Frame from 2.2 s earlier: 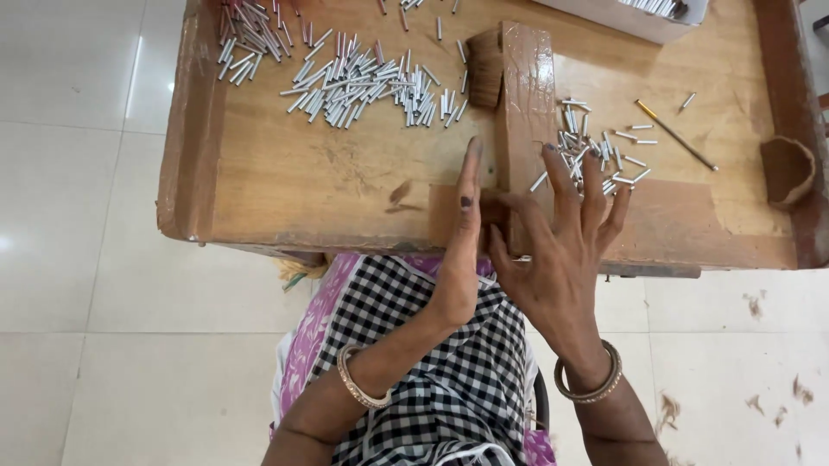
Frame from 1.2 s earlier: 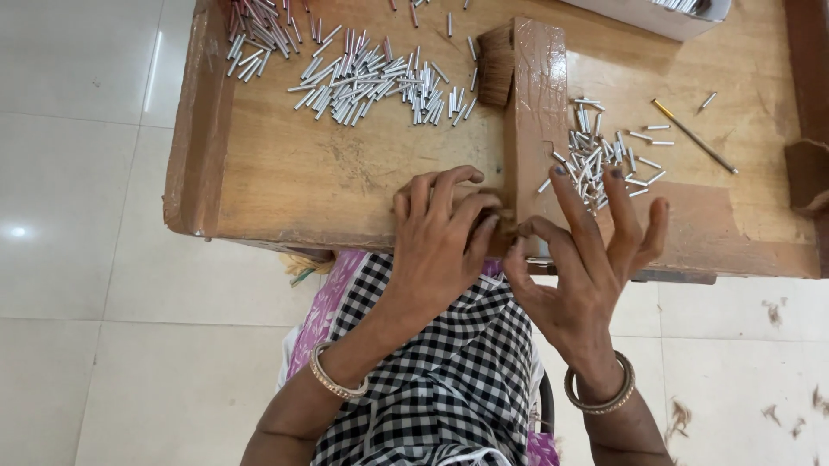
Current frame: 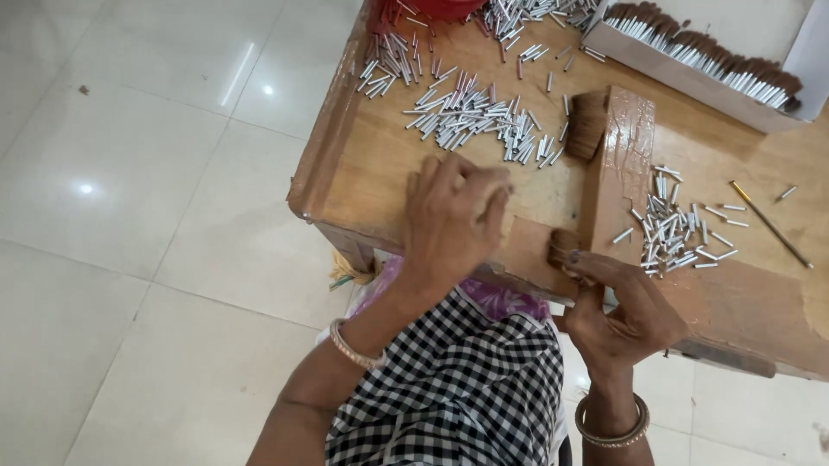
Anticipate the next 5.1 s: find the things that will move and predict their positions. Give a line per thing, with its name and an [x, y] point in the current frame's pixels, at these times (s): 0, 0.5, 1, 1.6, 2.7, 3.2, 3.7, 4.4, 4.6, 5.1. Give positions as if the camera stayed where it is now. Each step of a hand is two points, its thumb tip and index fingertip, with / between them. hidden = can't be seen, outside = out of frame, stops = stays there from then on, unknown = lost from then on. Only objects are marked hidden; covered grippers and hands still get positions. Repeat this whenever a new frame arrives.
small silver metal tube: hidden [467, 178] [550, 283] hidden [535, 279] [541, 286] [547, 293] [545, 299] [552, 301] hidden
left hand: [505, 196]/[502, 182] [448, 185]/[448, 178] [530, 274]/[538, 271] [511, 266]/[522, 249] [512, 277]/[524, 268] [515, 278]/[534, 275] [524, 286]/[530, 291] [522, 293]/[535, 291] [528, 291]/[543, 281] [536, 272]/[542, 219]
right hand: [598, 275]/[585, 257] [569, 266]/[564, 265] [569, 273]/[575, 276] [567, 276]/[562, 263] [551, 275]/[555, 274] [560, 282]/[559, 283] [570, 292]/[565, 289] [568, 296]/[564, 292] [577, 302]/[570, 300] [563, 255]/[565, 251]

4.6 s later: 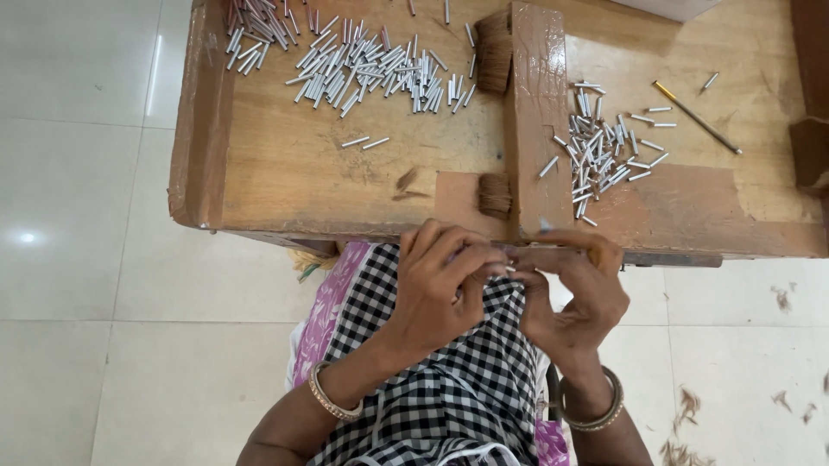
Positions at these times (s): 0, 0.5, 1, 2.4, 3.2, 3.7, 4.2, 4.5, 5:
small silver metal tube: [376, 144] [376, 144] [376, 144] [425, 185] [474, 243] [476, 250] [478, 257] [486, 266] hidden
left hand: [483, 263]/[496, 250] [487, 241]/[480, 184] [505, 215]/[506, 194] [410, 183]/[404, 176] [453, 234]/[453, 230] [451, 236]/[450, 232] [453, 248]/[461, 248] [465, 251]/[469, 254] [475, 246]/[460, 187]
right hand: [536, 264]/[526, 265] [514, 216]/[515, 211] [537, 235]/[541, 227] [511, 233]/[501, 227] [514, 244]/[498, 237] [497, 249]/[478, 232] [506, 248]/[495, 249] [523, 259]/[509, 261] [497, 214]/[497, 208]

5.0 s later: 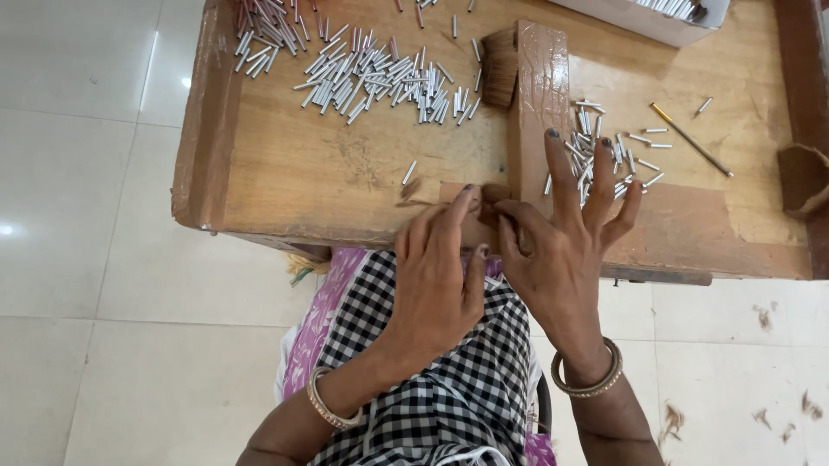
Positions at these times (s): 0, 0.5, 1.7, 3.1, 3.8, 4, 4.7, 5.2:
small silver metal tube: [409, 172] [409, 172] [409, 172] [497, 263] [489, 253] [487, 250] hidden hidden
left hand: [479, 251]/[467, 193] [490, 226]/[489, 211] [486, 249]/[486, 243] [463, 251]/[471, 235] [457, 243]/[462, 232] [452, 247]/[460, 234] [467, 253]/[476, 249] [471, 260]/[480, 254]
right hand: [501, 221]/[501, 215] [510, 230]/[513, 223] [529, 255]/[516, 244] [534, 249]/[521, 248] [511, 250]/[497, 237] [510, 250]/[507, 217] [510, 257]/[505, 252] [512, 266]/[505, 267]

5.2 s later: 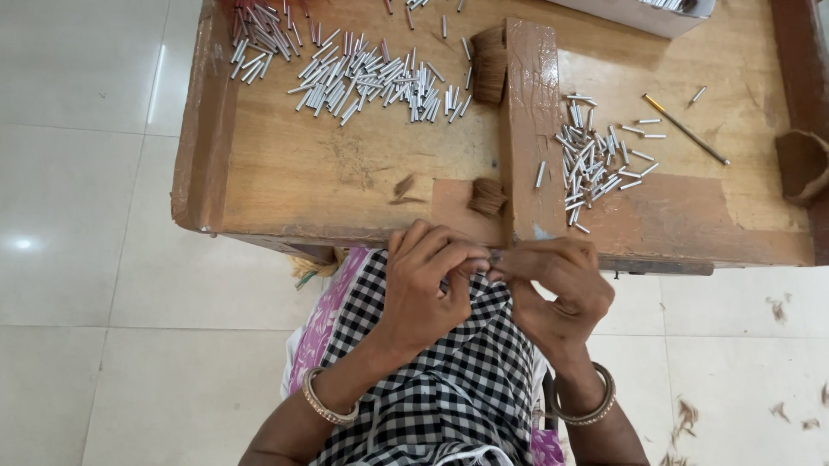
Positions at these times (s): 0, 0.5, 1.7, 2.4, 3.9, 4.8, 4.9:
small loose tuft of brown bristles: [404, 185] [404, 185] [404, 185] [408, 200] [432, 214] hidden hidden
left hand: [470, 258]/[480, 252] [476, 246]/[467, 186] [506, 249]/[503, 237] [400, 196]/[397, 189] [414, 216]/[410, 193] [521, 283]/[520, 265] [514, 284]/[515, 270]
right hand: [512, 263]/[504, 265] [500, 220]/[503, 213] [527, 245]/[527, 234] [483, 229]/[478, 202] [455, 202]/[452, 204] [549, 260]/[541, 259] [548, 263]/[537, 262]

